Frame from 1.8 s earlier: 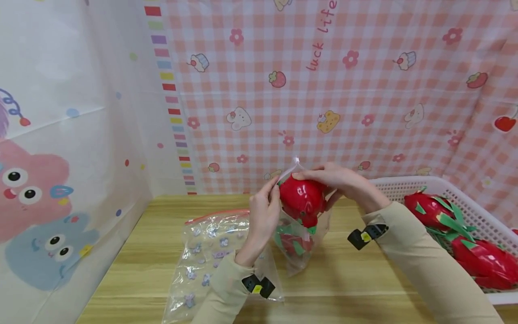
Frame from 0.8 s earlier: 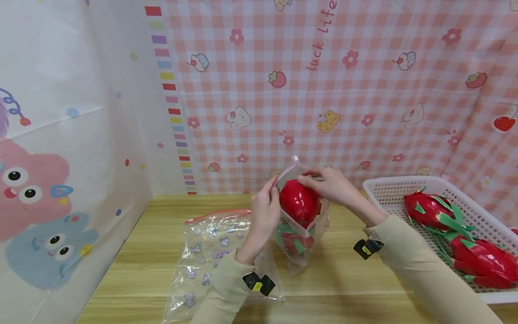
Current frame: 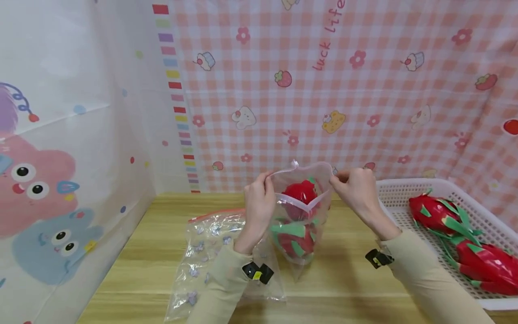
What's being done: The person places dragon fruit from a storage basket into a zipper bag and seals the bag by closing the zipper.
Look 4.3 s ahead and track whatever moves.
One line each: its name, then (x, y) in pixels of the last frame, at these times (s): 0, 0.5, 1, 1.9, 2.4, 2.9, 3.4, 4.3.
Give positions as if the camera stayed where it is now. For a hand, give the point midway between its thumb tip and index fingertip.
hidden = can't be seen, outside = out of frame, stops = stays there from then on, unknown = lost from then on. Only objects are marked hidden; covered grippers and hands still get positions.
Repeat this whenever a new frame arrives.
clear bag with pink zipper: (300, 217) (304, 222) (306, 221) (310, 218) (315, 217) (316, 213) (313, 211) (316, 209)
red dragon fruit: (299, 199) (310, 209) (313, 211) (317, 214) (322, 219) (328, 208) (325, 208) (328, 213)
red dragon fruit: (296, 240) (298, 248) (298, 247) (305, 250) (299, 248) (302, 233) (298, 231) (301, 228)
left hand: (270, 175) (277, 179) (278, 182) (301, 212) (291, 204) (267, 191) (265, 184) (280, 178)
right hand: (330, 183) (334, 183) (339, 187) (318, 173) (328, 177) (359, 172) (360, 177) (354, 186)

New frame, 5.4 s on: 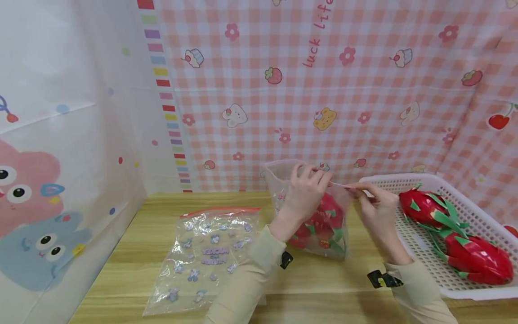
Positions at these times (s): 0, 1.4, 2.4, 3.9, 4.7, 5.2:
clear bag with pink zipper: (316, 214) (309, 214) (307, 199) (315, 202) stops
clear bag with red zipper: (209, 257) (209, 257) (209, 257) (218, 257) (218, 256) (218, 250)
red dragon fruit: (327, 216) (323, 214) (298, 208) stops
red dragon fruit: (301, 234) (297, 235) (320, 192) stops
left hand: (324, 180) (262, 176) (237, 195) (184, 237) (182, 229) (182, 220)
right hand: (344, 186) (360, 178) (321, 193) (255, 235) (255, 235) (258, 227)

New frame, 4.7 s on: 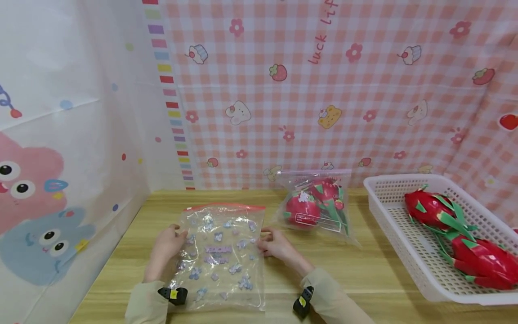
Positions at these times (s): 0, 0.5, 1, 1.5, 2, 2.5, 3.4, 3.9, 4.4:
clear bag with red zipper: (220, 255) (221, 249) (230, 233) (241, 221) (247, 218) (248, 220) (259, 240) (254, 237) (258, 218)
left hand: (185, 226) (184, 218) (191, 204) (201, 195) (206, 186) (242, 168) (262, 185) (258, 185) (238, 195)
right hand: (258, 234) (260, 226) (271, 215) (284, 208) (288, 213) (280, 220) (271, 185) (270, 192) (297, 191)

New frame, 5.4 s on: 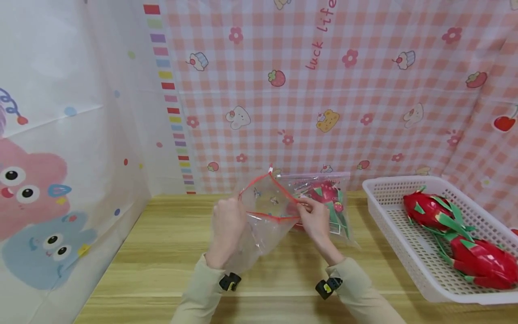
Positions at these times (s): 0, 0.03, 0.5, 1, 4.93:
red dragon fruit: (482, 261) (482, 261) (482, 261) (482, 261) (478, 226)
left hand: (238, 202) (237, 200) (237, 187) (249, 190) (255, 194)
right hand: (294, 200) (295, 199) (298, 202) (292, 205) (459, 206)

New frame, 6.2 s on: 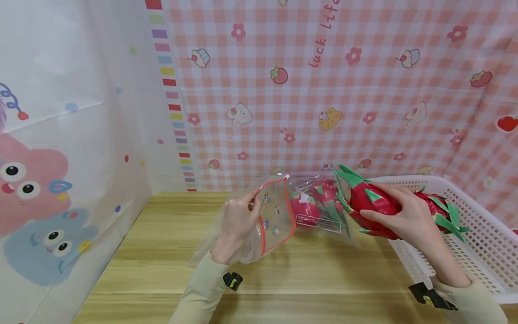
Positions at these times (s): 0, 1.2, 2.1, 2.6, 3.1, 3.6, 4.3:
clear bag with red zipper: (257, 225) (253, 234) (257, 232) (257, 232) (256, 235) (256, 234) (260, 242)
red dragon fruit: (376, 209) (311, 217) (301, 209) (298, 202) (291, 207) (286, 212) (283, 217)
left hand: (258, 192) (262, 190) (266, 193) (266, 195) (258, 195) (258, 197) (260, 204)
right hand: (361, 194) (301, 199) (297, 190) (296, 183) (291, 189) (286, 194) (273, 204)

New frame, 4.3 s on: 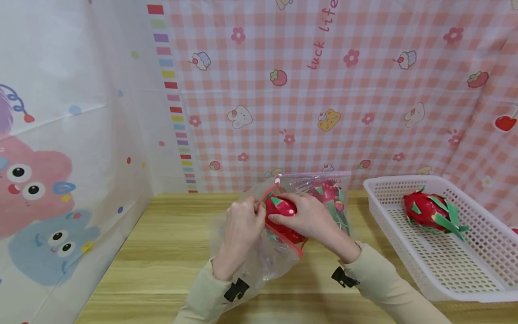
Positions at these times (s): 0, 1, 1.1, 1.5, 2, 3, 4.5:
clear bag with red zipper: (261, 241) (254, 240) (253, 240) (259, 233) (258, 223) (258, 218) (260, 213)
red dragon fruit: (283, 217) (275, 221) (274, 221) (261, 241) (254, 240) (253, 242) (254, 244)
left hand: (260, 204) (256, 200) (257, 200) (250, 195) (237, 189) (229, 179) (234, 182)
right hand: (273, 204) (267, 212) (267, 212) (279, 205) (287, 197) (284, 178) (387, 166)

